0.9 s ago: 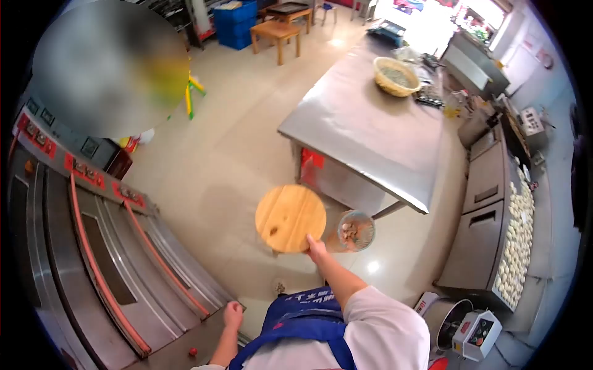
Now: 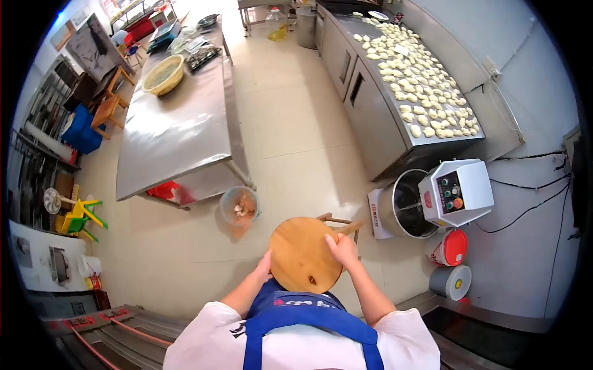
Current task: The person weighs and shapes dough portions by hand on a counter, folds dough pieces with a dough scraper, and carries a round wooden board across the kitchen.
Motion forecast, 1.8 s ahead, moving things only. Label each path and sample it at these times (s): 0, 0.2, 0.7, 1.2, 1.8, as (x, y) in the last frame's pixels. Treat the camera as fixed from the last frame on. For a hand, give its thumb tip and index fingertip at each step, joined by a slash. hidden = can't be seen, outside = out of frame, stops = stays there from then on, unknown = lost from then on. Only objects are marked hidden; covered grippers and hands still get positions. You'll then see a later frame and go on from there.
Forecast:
round wooden stool: (305, 255) (312, 231) (304, 124) (306, 77) (285, 78)
left hand: (271, 249)/(283, 254) (275, 227)/(283, 234) (275, 134)/(280, 142) (286, 85)/(289, 92) (272, 79)/(273, 84)
right hand: (326, 238)/(335, 244) (335, 206)/(343, 216) (320, 96)/(329, 108) (314, 61)/(318, 63) (393, 51)/(402, 51)

